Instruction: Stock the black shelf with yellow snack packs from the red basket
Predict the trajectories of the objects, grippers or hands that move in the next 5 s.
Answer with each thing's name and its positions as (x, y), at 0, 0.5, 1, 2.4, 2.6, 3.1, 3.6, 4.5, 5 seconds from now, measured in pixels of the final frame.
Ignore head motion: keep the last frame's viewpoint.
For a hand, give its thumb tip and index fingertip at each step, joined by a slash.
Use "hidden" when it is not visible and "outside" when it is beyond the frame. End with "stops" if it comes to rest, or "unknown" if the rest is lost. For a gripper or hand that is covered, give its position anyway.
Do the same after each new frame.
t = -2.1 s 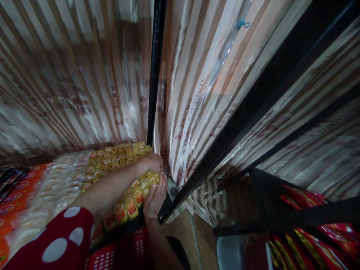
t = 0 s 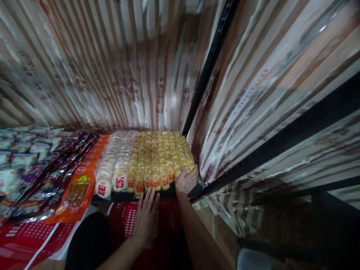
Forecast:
left hand: (154, 210)/(159, 195) (155, 213)/(160, 197) (146, 220)/(157, 203) (149, 209)/(156, 195) (150, 207)/(157, 193) (153, 208)/(159, 193) (154, 203)/(159, 188) (137, 210)/(143, 196) (133, 203)/(139, 190)
right hand: (187, 168)/(196, 166) (188, 169)/(198, 167) (192, 169)/(199, 166) (164, 192)/(161, 181) (163, 192)/(161, 180) (162, 195)/(161, 181) (162, 196)/(161, 181) (148, 204)/(142, 189) (147, 198)/(143, 183)

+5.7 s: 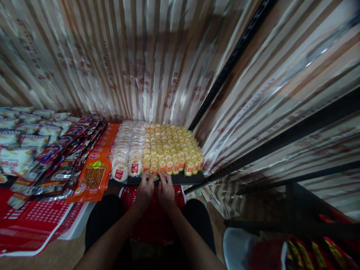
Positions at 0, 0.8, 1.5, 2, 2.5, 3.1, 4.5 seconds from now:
left hand: (152, 181)/(156, 173) (153, 178)/(156, 171) (146, 172)/(147, 167) (147, 170)/(147, 167) (152, 171)/(148, 168) (154, 172)/(153, 170) (156, 174)/(153, 168)
right hand: (162, 183)/(159, 171) (161, 183)/(157, 171) (160, 182)/(157, 169) (160, 181)/(156, 169) (160, 181)/(156, 169) (168, 180)/(166, 170) (159, 169)/(173, 162)

